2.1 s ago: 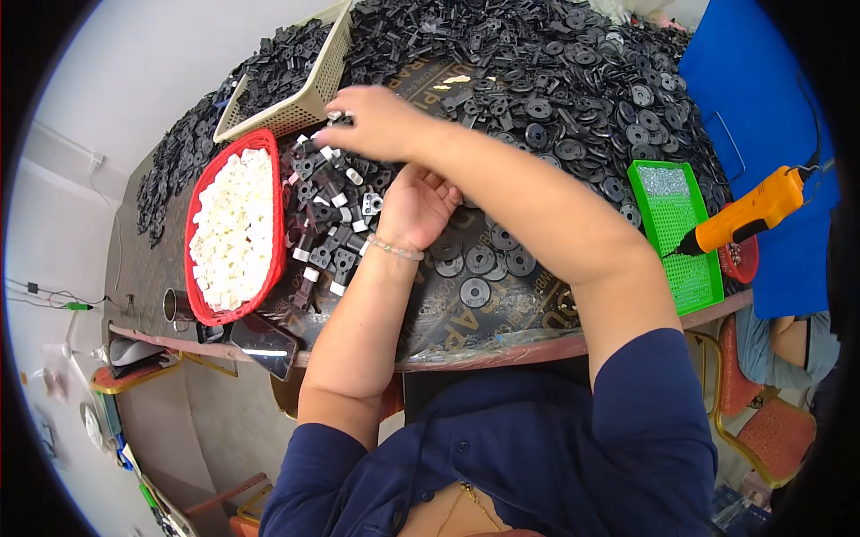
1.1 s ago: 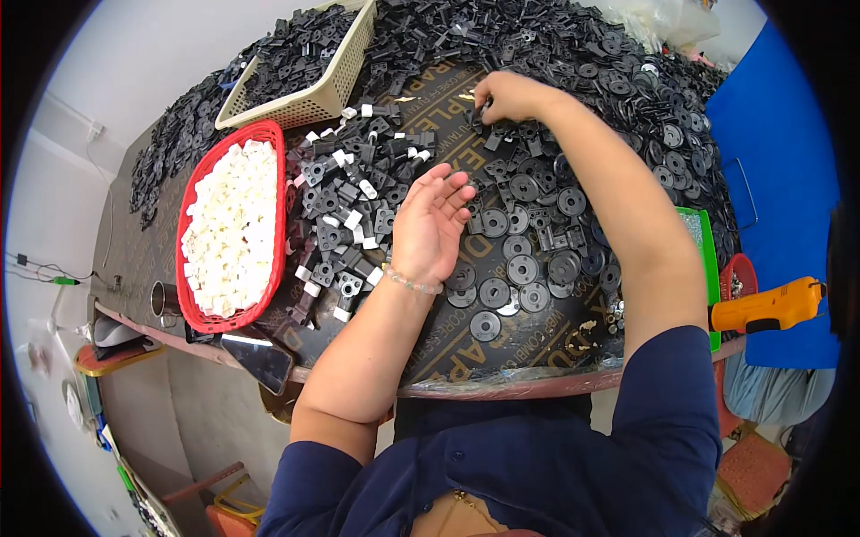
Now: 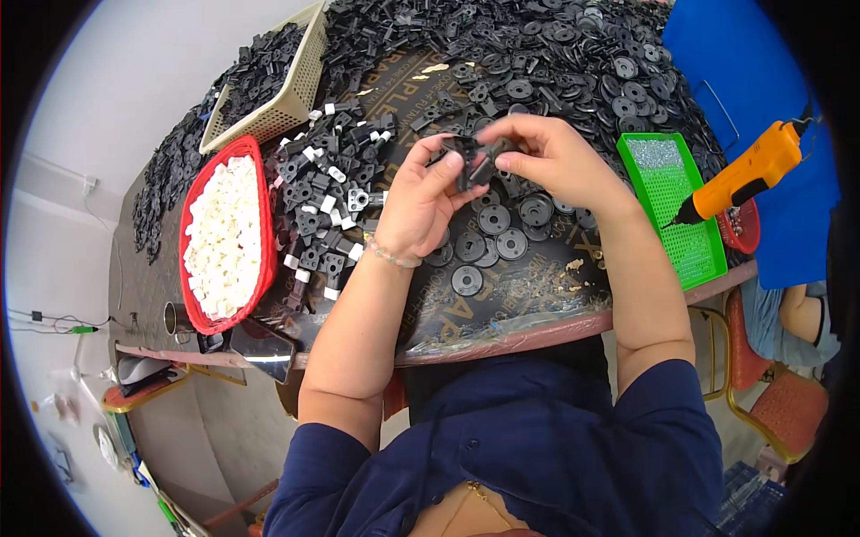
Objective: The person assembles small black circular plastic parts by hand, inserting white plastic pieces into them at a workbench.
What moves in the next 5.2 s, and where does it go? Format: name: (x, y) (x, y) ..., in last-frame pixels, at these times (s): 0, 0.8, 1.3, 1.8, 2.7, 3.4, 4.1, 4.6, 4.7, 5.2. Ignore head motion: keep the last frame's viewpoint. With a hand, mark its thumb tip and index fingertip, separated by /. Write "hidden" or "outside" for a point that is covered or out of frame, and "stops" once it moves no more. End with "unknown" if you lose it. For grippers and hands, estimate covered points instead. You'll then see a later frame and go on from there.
black plastic bracket: (458, 156) (473, 179) (472, 157) (394, 122) (423, 135) (397, 141) (421, 140) (406, 144) (413, 140) (406, 142)
left hand: (454, 155)/(452, 138) (454, 157)/(467, 153) (471, 176)/(471, 162) (395, 140)/(394, 132) (427, 149)/(431, 142) (414, 150)/(408, 156) (429, 151)/(428, 151) (424, 152)/(420, 155) stops
right hand: (500, 169)/(483, 153) (470, 178)/(489, 141) (484, 151)/(484, 144) (505, 182)/(504, 165) (481, 165)/(491, 149) (413, 97)/(416, 76) (272, 287)/(236, 241) (269, 299)/(246, 283) (268, 296)/(248, 286) (268, 277)/(256, 269)

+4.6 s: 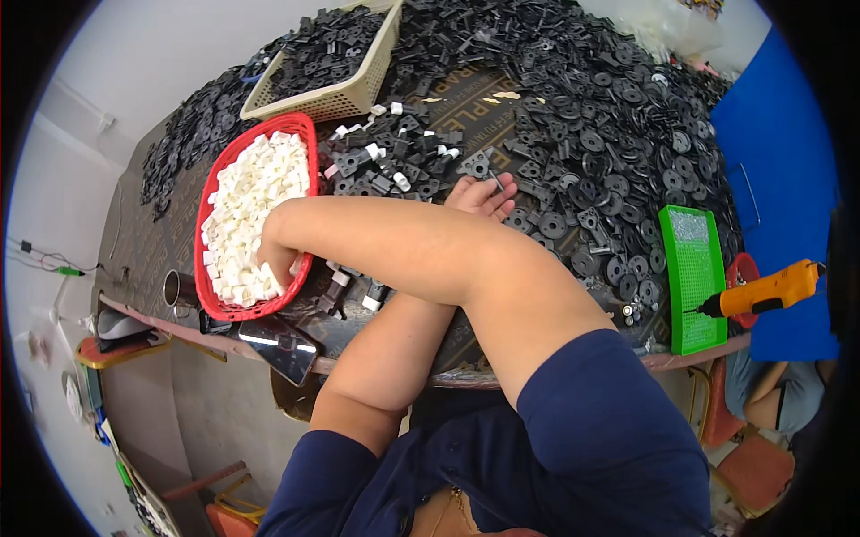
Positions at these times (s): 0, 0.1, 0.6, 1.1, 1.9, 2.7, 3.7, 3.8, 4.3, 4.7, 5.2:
black plastic bracket: (477, 166) (485, 165) (477, 165) (489, 170) (519, 182) (526, 200) (528, 202) (531, 204) (532, 209) (574, 212) (533, 180)
handful of white plastic caps: hidden hidden hidden (251, 182) (617, 285) (633, 311) stops
white plastic cap: hidden hidden hidden hidden hidden (578, 251) (566, 227) (567, 227) (567, 220) (572, 243) (537, 214)
left hand: (493, 180)/(487, 181) (493, 180)/(488, 181) (492, 179)/(483, 183) (498, 183)/(495, 186) (523, 197)/(522, 190) (536, 214)/(521, 180) (544, 217)/(521, 174) (545, 220)/(523, 176) (554, 220)/(515, 180) (563, 219)/(571, 209) (524, 190)/(549, 207)
right hand: (293, 292)/(265, 267) (293, 288)/(267, 270) (293, 266)/(280, 254) (263, 195)/(256, 187) (595, 282)/(592, 257) (574, 256)/(565, 235) (572, 232)/(569, 207) (570, 232)/(568, 206) (570, 219)/(567, 207) (565, 261)/(567, 186) (566, 236)/(587, 159)

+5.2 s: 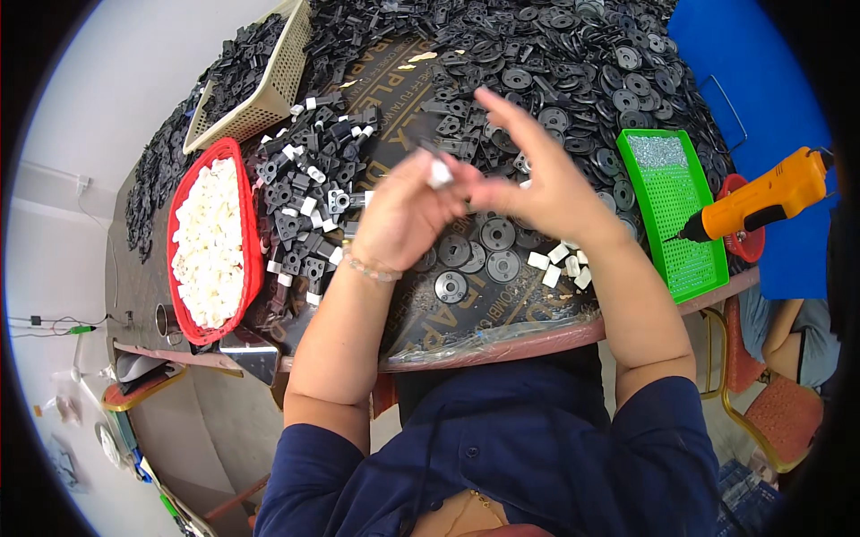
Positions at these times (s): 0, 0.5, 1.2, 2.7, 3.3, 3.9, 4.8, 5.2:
black plastic bracket: hidden hidden (432, 173) (418, 155) (453, 151) (452, 164) (469, 170) (419, 139)
white plastic cap: hidden hidden (500, 176) (555, 167) (555, 167) (555, 167) (536, 185) (528, 192)
left hand: (417, 152)/(454, 162) (420, 159)/(419, 124) (430, 198)/(430, 159) (407, 151)/(412, 132) (451, 173)/(446, 128) (437, 162)/(440, 141) (468, 196)/(467, 172) (426, 161)/(422, 146)
right hand: (475, 190)/(484, 97) (496, 171)/(489, 148) (501, 188)/(499, 176) (468, 190)/(458, 177) (475, 154)/(458, 138) (469, 205)/(459, 132) (484, 166)/(476, 144) (534, 184)/(532, 177)

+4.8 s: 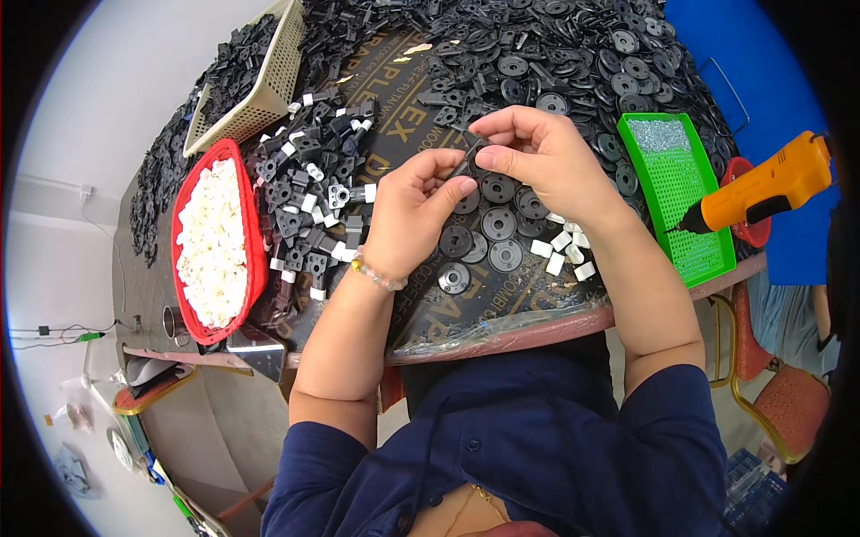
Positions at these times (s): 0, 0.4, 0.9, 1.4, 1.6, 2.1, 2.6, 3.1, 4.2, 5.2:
black plastic bracket: (466, 158) (415, 130) (418, 140) (426, 145) (454, 154) (245, 201) (281, 145) hidden hidden hidden
white plastic cap: (535, 171) (528, 179) (477, 150) (467, 164) (464, 199) (244, 232) (269, 170) hidden hidden hidden
black plastic bracket: hidden hidden hidden hidden hidden hidden hidden hidden (458, 137) (449, 152)
left hand: (466, 185)/(465, 161) (423, 152)/(418, 136) (429, 153)/(412, 123) (442, 158)/(406, 126) (456, 177)/(452, 135) (403, 138)/(428, 131) (448, 153)/(450, 139) (435, 148)/(437, 136) (470, 178)/(448, 128) (442, 160)/(449, 127)
right hand: (481, 154)/(472, 133) (534, 171)/(531, 164) (476, 159)/(474, 141) (465, 175)/(472, 157) (455, 219)/(450, 120) (249, 253)/(234, 186) (293, 192)/(266, 123) (507, 137)/(509, 122) (476, 164)/(472, 151) (482, 144)/(466, 112)

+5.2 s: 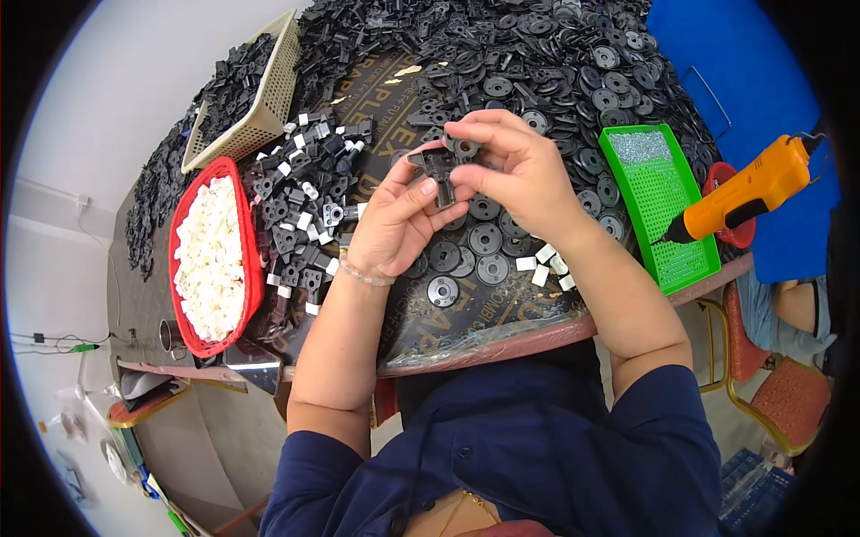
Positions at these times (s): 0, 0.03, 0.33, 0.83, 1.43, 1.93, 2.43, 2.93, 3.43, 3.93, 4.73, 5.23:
black plastic bracket: (437, 172) (436, 172) (435, 168) (447, 180) (455, 166) (403, 159) (405, 162) (443, 159) (351, 141) hidden hidden hidden
black plastic bracket half: (462, 148) (462, 149) (480, 125) (452, 159) hidden hidden hidden hidden hidden hidden hidden hidden
white plastic cap: hidden hidden hidden hidden (522, 202) (487, 173) (448, 173) (452, 191) (377, 154) hidden hidden hidden
left hand: (430, 179)/(436, 147) (429, 179)/(436, 148) (429, 179)/(433, 149) (431, 182)/(439, 154) (438, 184)/(438, 176) (413, 170)/(401, 136) (427, 175)/(398, 139) (412, 164)/(448, 164) (352, 153)/(385, 146) (437, 193)/(422, 160) (417, 170)/(413, 153) (455, 194)/(447, 157)
right hand: (467, 164)/(452, 134) (466, 166)/(451, 132) (474, 153)/(471, 107) (453, 181)/(453, 141) (488, 166)/(491, 158) (493, 182)/(487, 170) (444, 181)/(447, 164) (443, 215)/(435, 139) (454, 180)/(460, 111) (493, 185)/(484, 167) (455, 139)/(453, 129) (463, 149)/(462, 153)

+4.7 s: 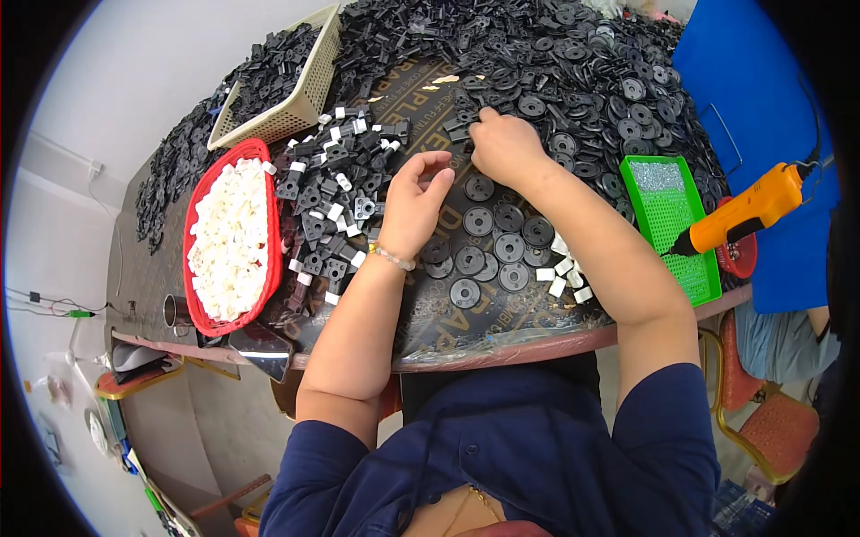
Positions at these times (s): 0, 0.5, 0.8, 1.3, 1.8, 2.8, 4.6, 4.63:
black plastic bracket: hidden (484, 167) (465, 166) (465, 174) (489, 177) (433, 156) hidden hidden
black plastic bracket half: hidden (493, 150) (515, 148) (489, 163) (495, 165) hidden hidden hidden
left hand: (452, 176)/(449, 159) (487, 202)/(482, 167) (461, 174)/(466, 150) (458, 177)/(465, 155) (478, 193)/(488, 173) (445, 170)/(442, 155) (302, 155)/(325, 139) (306, 152)/(329, 137)
right hand: (487, 150)/(486, 141) (501, 161)/(500, 164) (519, 152)/(524, 146) (496, 180)/(494, 143) (497, 181)/(496, 153) (542, 202)/(546, 191) (531, 157)/(530, 133) (526, 163)/(522, 139)

